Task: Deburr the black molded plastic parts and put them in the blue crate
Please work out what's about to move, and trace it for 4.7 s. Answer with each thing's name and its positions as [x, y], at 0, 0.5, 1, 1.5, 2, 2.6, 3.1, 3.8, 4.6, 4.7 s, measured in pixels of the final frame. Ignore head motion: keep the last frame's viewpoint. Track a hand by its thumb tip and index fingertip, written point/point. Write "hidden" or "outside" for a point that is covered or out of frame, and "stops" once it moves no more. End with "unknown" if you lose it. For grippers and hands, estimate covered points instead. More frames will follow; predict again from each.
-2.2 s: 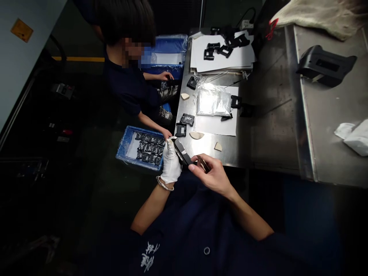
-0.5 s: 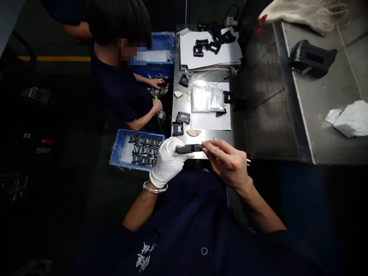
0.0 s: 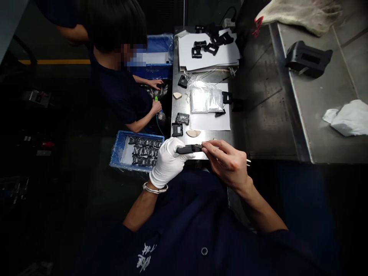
black molded plastic part: [189, 149] [189, 149] [189, 147] [194, 146] [197, 151] [195, 154] [197, 155] [197, 154] stops
slim deburring knife: [222, 153] [223, 153] [223, 153] [216, 150] [216, 156] [209, 161] [206, 159] [206, 159] [208, 158] [209, 157]
left hand: [196, 153]/[186, 151] [194, 151]/[185, 151] [194, 149]/[185, 149] [197, 151]/[192, 138] [200, 157]/[194, 144] [194, 145]/[191, 156] [193, 145]/[197, 152] [190, 145]/[197, 153] [197, 144]/[193, 156] [202, 147]/[197, 153]
right hand: [206, 152]/[201, 144] [205, 153]/[200, 146] [205, 155]/[201, 147] [203, 151]/[203, 144] [206, 154]/[204, 151] [206, 158]/[200, 157] [208, 157]/[201, 156] stops

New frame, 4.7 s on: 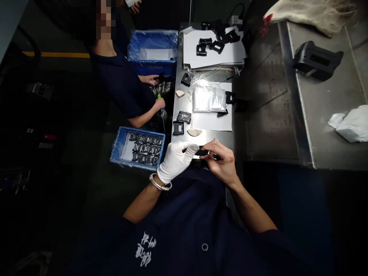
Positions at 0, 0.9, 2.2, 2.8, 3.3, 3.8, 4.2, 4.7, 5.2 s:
black molded plastic part: [198, 152] [197, 150] [203, 151] [201, 154] [203, 154] [203, 153] [202, 153] [194, 146] [191, 145]
slim deburring knife: [209, 157] [214, 156] [223, 156] [220, 159] [219, 158] [219, 159] [219, 158] [229, 142] [227, 139]
left hand: [202, 147]/[197, 153] [204, 147]/[199, 152] [199, 147]/[201, 140] [213, 154]/[203, 159] [207, 147]/[197, 159] [211, 151]/[198, 159] [213, 153]/[198, 160] [195, 146]/[189, 155] [197, 151]/[194, 147]
right hand: [208, 156]/[200, 153] [206, 154]/[200, 152] [207, 155]/[207, 150] [209, 157]/[206, 157] [208, 155]/[205, 154] [207, 156]/[204, 156] [208, 157]/[202, 156] [227, 144]/[227, 141] [222, 143]/[226, 138]

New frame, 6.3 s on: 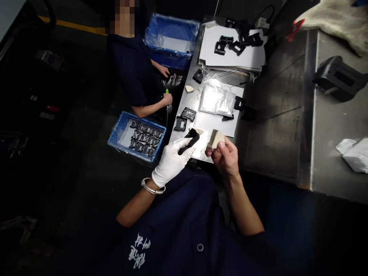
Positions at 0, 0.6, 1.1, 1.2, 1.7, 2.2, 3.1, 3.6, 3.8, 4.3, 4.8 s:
beige sanding wedge: [216, 140] [206, 144] [200, 145] [200, 145] [198, 150] [205, 141] [210, 142] [195, 150] [195, 152] [206, 138] [206, 146]
right hand: [220, 142]/[212, 143] [204, 150]/[207, 147] [202, 152]/[199, 146] [202, 152]/[199, 146] [202, 153]/[199, 147] [202, 150]/[202, 149] [208, 148]/[210, 148] [198, 151]/[197, 149] [197, 152]/[197, 151] [205, 144]/[206, 148] [203, 151]/[206, 155]

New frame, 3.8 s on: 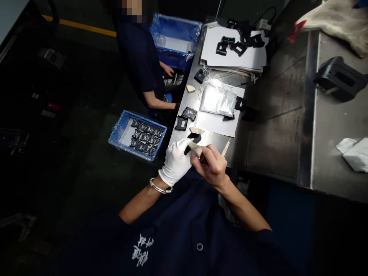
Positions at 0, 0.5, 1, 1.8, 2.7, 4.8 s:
black molded plastic part: [193, 143] [191, 145] [190, 145] [191, 144] [195, 142] [129, 150]
beige sanding wedge: [196, 149] [208, 135] [208, 143] [209, 136] [200, 156] [200, 149]
left hand: [194, 146]/[196, 142] [193, 147]/[195, 141] [193, 146]/[195, 140] [196, 146]/[193, 145] [201, 150]/[199, 147] [96, 159]/[140, 137]
right hand: [198, 150]/[198, 149] [206, 142]/[207, 146] [204, 148]/[207, 153] [207, 143]/[209, 147] [198, 160]/[200, 155] [211, 103]/[214, 106]

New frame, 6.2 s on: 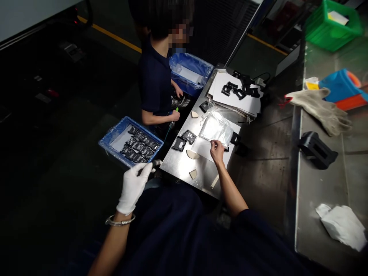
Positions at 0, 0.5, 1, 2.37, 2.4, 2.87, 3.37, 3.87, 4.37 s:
black molded plastic part: [151, 166] [186, 167] [189, 164] [178, 169] [179, 171] [177, 175] [168, 177] [172, 184] [148, 207]
small clear plastic bag: [217, 138] [191, 178] [200, 175] [188, 178] [187, 178] [177, 177] [170, 182] [167, 193] [148, 210]
left hand: [152, 165]/[153, 170] [192, 166]/[193, 168] [196, 168]/[193, 166] [178, 174]/[182, 169] [179, 176]/[184, 172] [176, 183]/[180, 181] [172, 178]/[177, 179] [171, 188]/[176, 186] [150, 207]/[154, 203]
right hand: [213, 142]/[211, 143] [192, 165]/[192, 169] [203, 177]/[204, 180] [193, 171]/[192, 177] [192, 171]/[191, 177] [178, 178]/[177, 181] [167, 185]/[165, 188] [165, 196]/[163, 199] [154, 203]/[152, 206]

